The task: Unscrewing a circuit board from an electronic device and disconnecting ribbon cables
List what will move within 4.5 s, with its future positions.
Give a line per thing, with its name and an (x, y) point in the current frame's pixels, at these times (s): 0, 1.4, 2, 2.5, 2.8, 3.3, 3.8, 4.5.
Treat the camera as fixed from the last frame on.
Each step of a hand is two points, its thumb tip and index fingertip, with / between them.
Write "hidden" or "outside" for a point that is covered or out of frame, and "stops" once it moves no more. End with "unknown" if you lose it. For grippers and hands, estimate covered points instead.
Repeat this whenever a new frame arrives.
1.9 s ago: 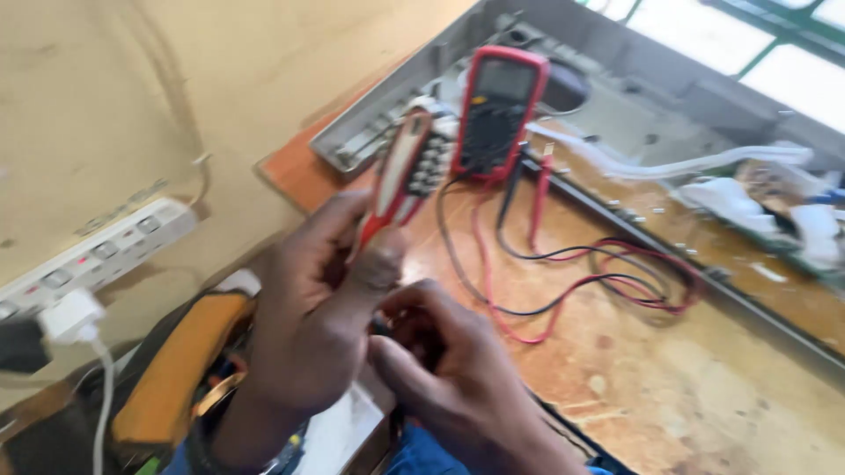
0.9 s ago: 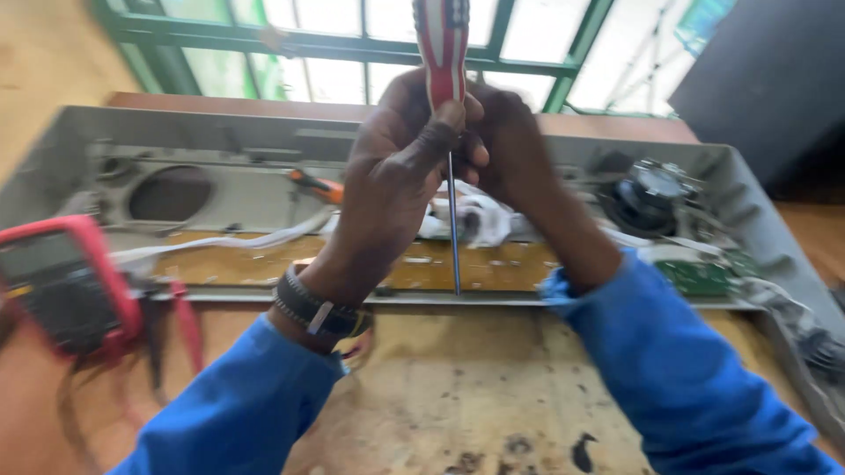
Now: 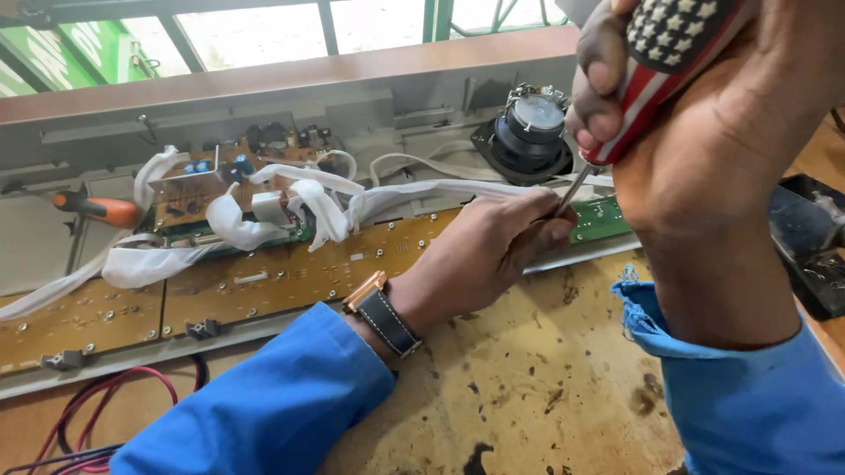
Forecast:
stars-and-stripes screwdriver: (623, 129) (609, 137) (612, 117) (604, 111) (613, 109) (605, 119) (589, 119) (511, 129)
left hand: (567, 227)/(558, 235) (569, 208)/(548, 218) (575, 212)/(537, 219) (576, 211)/(534, 213) (555, 216)/(563, 185) (567, 216)/(543, 205) (557, 214)/(566, 178) (522, 195)/(530, 190)
right hand: outside/(624, 15) outside/(622, 26) (685, 1)/outside (549, 50)/(580, 29) (524, 108)/(552, 111) (534, 94)/(552, 131) (545, 88)/(547, 127) (629, 48)/(557, 110)

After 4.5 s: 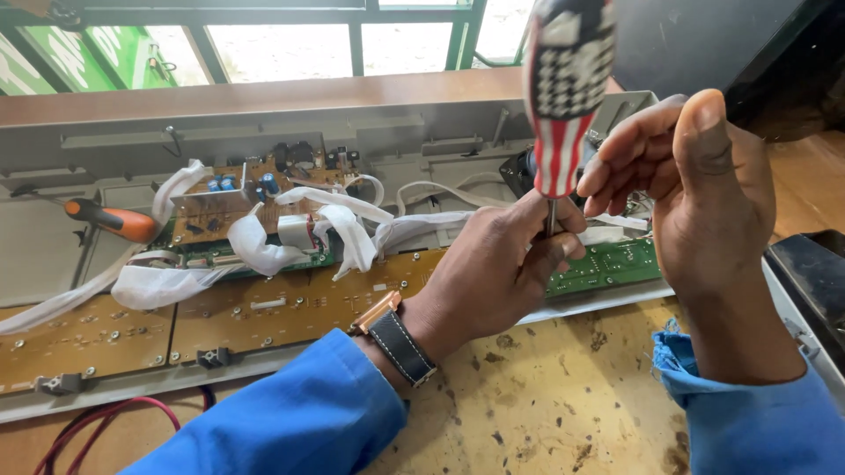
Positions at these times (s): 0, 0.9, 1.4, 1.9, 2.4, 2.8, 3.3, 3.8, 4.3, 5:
stars-and-stripes screwdriver: (556, 169) (573, 158) (639, 232) (612, 168) (832, 110) (810, 109) (805, 111) (786, 114) (787, 116) (816, 118)
left hand: (563, 238)/(573, 234) (578, 230)/(579, 230) (567, 285)/(603, 247) (595, 241)/(590, 244) (574, 196)/(582, 146) (557, 171)/(582, 155) (563, 170)/(577, 155) (555, 176)/(574, 153) (569, 166)/(565, 162) (554, 168)/(567, 165)
right hand: (709, 103)/(607, 153) (706, 98)/(611, 155) (693, 97)/(612, 157) (659, 170)/(627, 142) outside outside/(834, 70) outside/(822, 77) outside/(821, 76) outside/(823, 80) outside/(808, 99)

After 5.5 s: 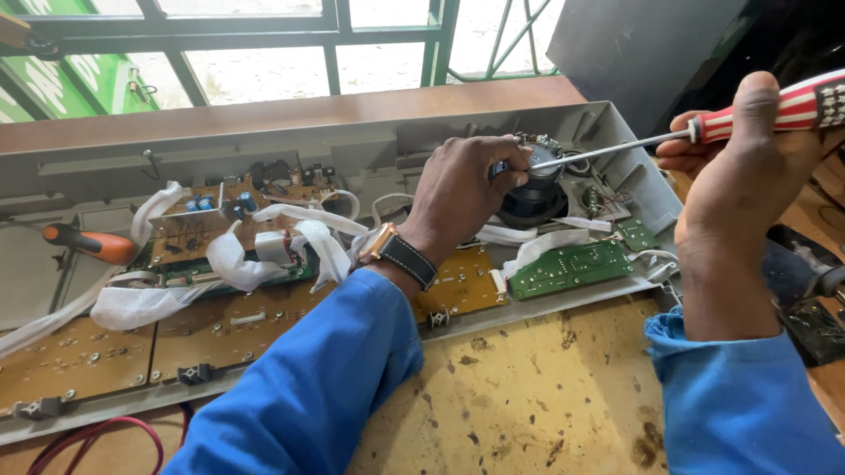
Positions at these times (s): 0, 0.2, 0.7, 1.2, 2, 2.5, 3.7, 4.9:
stars-and-stripes screwdriver: (714, 127) (743, 120) (719, 122) (730, 118) (766, 186) (616, 189) (799, 138) (704, 168)
left hand: (519, 171)/(527, 168) (518, 172)/(526, 171) (524, 173)/(528, 168) (522, 172)/(527, 167) (526, 176)/(533, 168) (531, 186)/(541, 166) (561, 171)/(547, 166) (504, 250)/(528, 237)
right hand: (766, 79)/(765, 96) (790, 74)/(756, 99) (774, 72)/(754, 99) (779, 70)/(746, 95) (777, 159)/(736, 170) (609, 139)/(601, 183) (800, 126)/(764, 122) (777, 89)/(712, 159)

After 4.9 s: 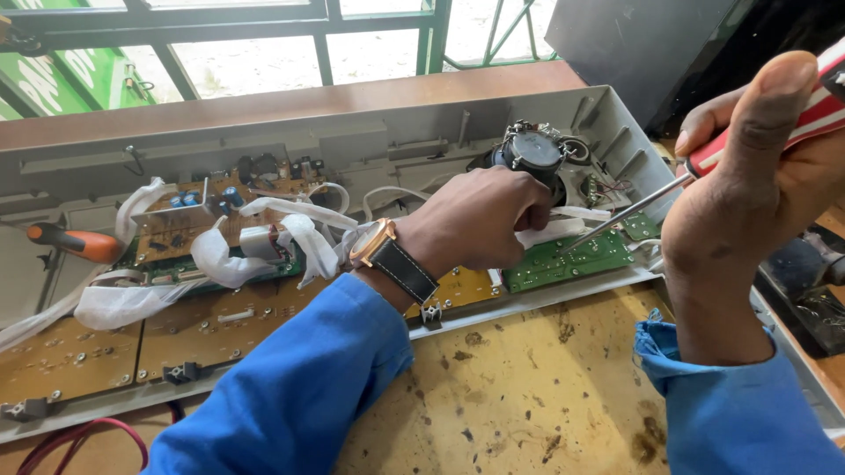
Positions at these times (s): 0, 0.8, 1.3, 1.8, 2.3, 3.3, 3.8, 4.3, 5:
stars-and-stripes screwdriver: (710, 156) (701, 157) (687, 151) (692, 151) (702, 150) (701, 156) (709, 178) (706, 160) (704, 178)
left hand: (503, 245)/(528, 231) (556, 237)/(584, 229) (595, 243)/(609, 240) (596, 246)/(610, 243) (610, 250)/(604, 248) (603, 253)/(605, 250) (640, 246)/(644, 254) (625, 238)/(626, 253) (637, 232)/(640, 243)
right hand: (789, 68)/(719, 146) (729, 65)/(752, 75) (709, 81)/(687, 135) (732, 80)/(721, 99) (757, 77)/(696, 123) outside/(793, 14) outside/(780, 67) outside/(767, 68) outside/(764, 74)

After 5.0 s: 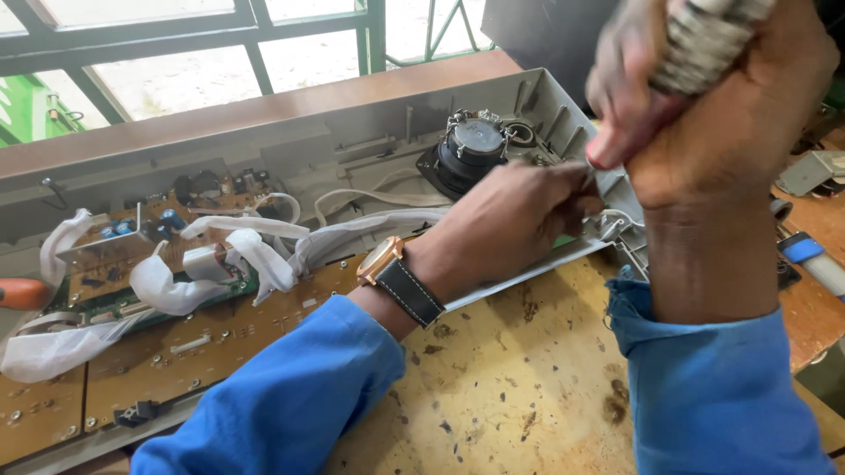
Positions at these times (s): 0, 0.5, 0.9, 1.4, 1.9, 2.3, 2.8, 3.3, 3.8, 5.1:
stars-and-stripes screwdriver: (621, 137) (619, 113) (607, 121) (613, 116) (626, 112) (719, 96) (647, 115) (622, 118) (615, 119) (585, 92)
left hand: (574, 199)/(577, 209) (586, 194)/(551, 199) (592, 204)/(557, 193) (572, 207)/(558, 203) (529, 237)/(534, 229) (502, 161)/(520, 157) (493, 165)/(517, 149) (515, 210)/(529, 215) (513, 211)/(521, 213) (526, 184)/(538, 184)
right hand: outside/(655, 30) outside/(646, 4) (606, 23)/outside (581, 29)/outside (622, 9)/outside (815, 24)/(753, 40) outside/(708, 40) (666, 12)/(675, 49) (694, 17)/(658, 52) outside/(600, 0)

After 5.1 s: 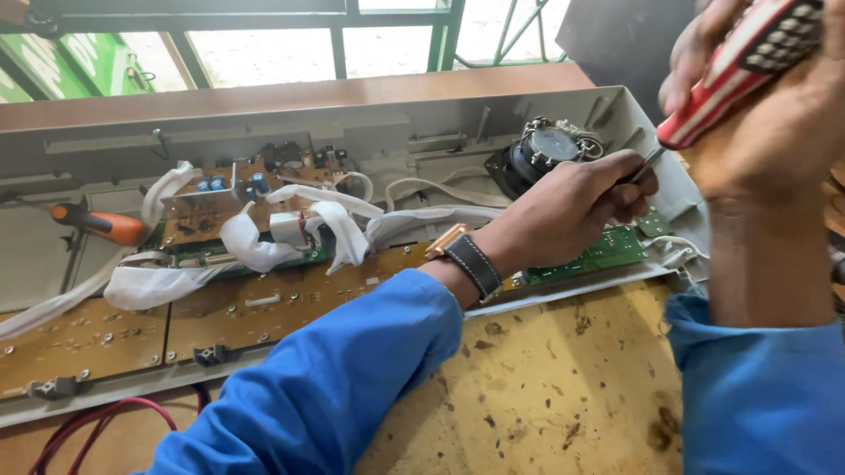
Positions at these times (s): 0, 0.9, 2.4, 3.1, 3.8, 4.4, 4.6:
stars-and-stripes screwdriver: (689, 119) (670, 114) (733, 118) (757, 123) (757, 122) (765, 112) (741, 102)
left hand: (602, 202)/(618, 203) (643, 196)/(613, 193) (577, 235)/(582, 227) (554, 164)/(585, 148) (556, 175)/(584, 145) (667, 185)/(679, 164) (675, 194)/(682, 190)
right hand: outside/(724, 31) (767, 7)/(724, 22) (761, 26)/(760, 76) outside/(766, 54) outside/(767, 53) outside/(836, 27) outside

